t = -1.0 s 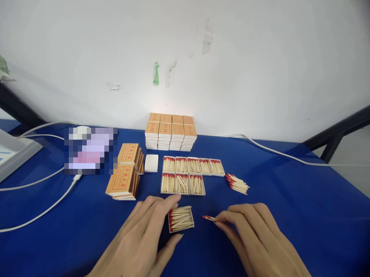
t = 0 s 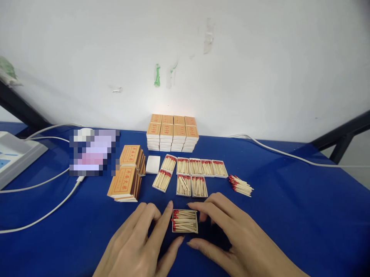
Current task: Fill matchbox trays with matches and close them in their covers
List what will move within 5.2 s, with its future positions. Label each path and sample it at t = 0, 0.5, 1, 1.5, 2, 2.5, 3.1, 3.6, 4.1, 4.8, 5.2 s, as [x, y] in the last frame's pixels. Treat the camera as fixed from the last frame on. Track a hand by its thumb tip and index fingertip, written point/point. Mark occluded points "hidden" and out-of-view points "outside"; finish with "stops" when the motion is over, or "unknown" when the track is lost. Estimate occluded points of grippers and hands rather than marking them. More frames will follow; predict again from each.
matchbox tray full of matches: [185, 221] [186, 221] [187, 222] [187, 222] [187, 222] [187, 222] [189, 223] [187, 225] [195, 235] [201, 235] [204, 238]
matchbox tray full of matches: [162, 181] [162, 181] [162, 180] [166, 182] [171, 183] stops
left hand: [170, 232]/[174, 207] [172, 235]/[177, 200] [180, 236]/[175, 190] [188, 243]/[177, 195] [188, 245]/[179, 201] [168, 232]/[178, 206] [169, 236]/[180, 208] [178, 232]/[188, 211] [166, 234]/[188, 206] [172, 244]/[193, 214] [170, 244]/[192, 215]
right hand: [192, 237]/[187, 209] [194, 230]/[188, 219] [179, 175]/[169, 165] [181, 169]/[164, 167] [185, 168]/[168, 166] [206, 208]/[199, 200] [196, 236]/[188, 210] [195, 241]/[186, 212] [200, 252]/[189, 223] [201, 256]/[194, 219] [209, 254]/[194, 220]

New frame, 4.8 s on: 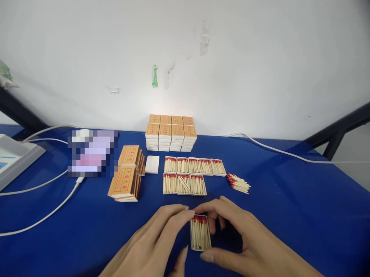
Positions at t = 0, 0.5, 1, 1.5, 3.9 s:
matchbox tray full of matches: [200, 232] [203, 235] [224, 203] [212, 187] [215, 186]
white matchbox tray: [152, 164] [152, 164] [152, 164] [152, 164] [210, 246]
right hand: [201, 253]/[193, 216] [209, 251]/[194, 218] [223, 211]/[215, 191] [221, 198]/[213, 172] [212, 252]/[218, 255]

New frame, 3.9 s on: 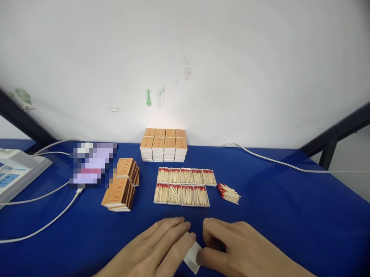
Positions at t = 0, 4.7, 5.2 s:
right hand: [199, 264]/[205, 267] [191, 245]/[200, 251] [226, 192]/[228, 192]

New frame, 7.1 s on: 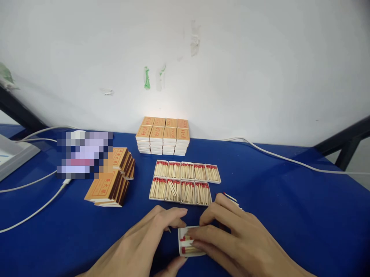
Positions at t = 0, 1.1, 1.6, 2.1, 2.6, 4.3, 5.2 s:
small bunch of red-tipped matches: [190, 239] [211, 219] [188, 242] [188, 242] [190, 244] hidden hidden
small bunch of red-tipped matches: hidden hidden hidden hidden hidden [232, 208] [189, 247]
right hand: [198, 236]/[191, 237] [209, 219]/[209, 226] [194, 240]/[190, 244] [194, 239]/[189, 241] [196, 241]/[195, 248] [230, 208]/[237, 214] [195, 242]/[189, 251]

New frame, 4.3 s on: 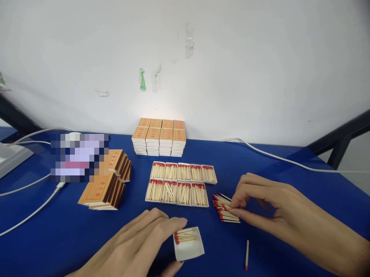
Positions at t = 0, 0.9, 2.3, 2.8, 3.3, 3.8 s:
white matchbox tray: hidden [187, 243] [187, 243] [186, 243] [184, 240] [182, 237]
small bunch of red-tipped matches: [228, 209] [185, 249] hidden hidden hidden hidden
single red-tipped match: [247, 255] hidden [239, 247] hidden hidden hidden
small bunch of red-tipped matches: hidden hidden [231, 225] [231, 230] [204, 233] [181, 236]
right hand: [226, 209]/[233, 214] [190, 244]/[185, 253] [243, 237]/[246, 246] [236, 229]/[229, 231] [207, 230]/[209, 232] [183, 235]/[188, 237]

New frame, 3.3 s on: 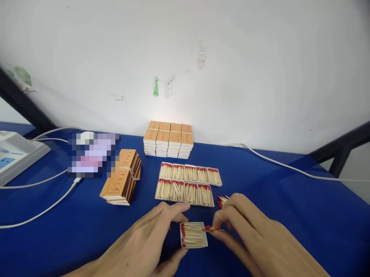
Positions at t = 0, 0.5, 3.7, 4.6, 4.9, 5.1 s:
small bunch of red-tipped matches: [212, 229] [189, 233] hidden hidden hidden hidden
small bunch of red-tipped matches: hidden hidden [228, 197] [198, 230] [194, 232] [194, 230]
left hand: [173, 243]/[189, 209] [175, 242]/[190, 209] [181, 241]/[187, 233] [186, 248]/[186, 217] [189, 245]/[187, 222] [188, 242]/[186, 222]
right hand: [216, 225]/[216, 229] [190, 232]/[196, 233] [227, 194]/[231, 201] [206, 225]/[202, 236] [196, 230]/[196, 238] [195, 227]/[194, 235]

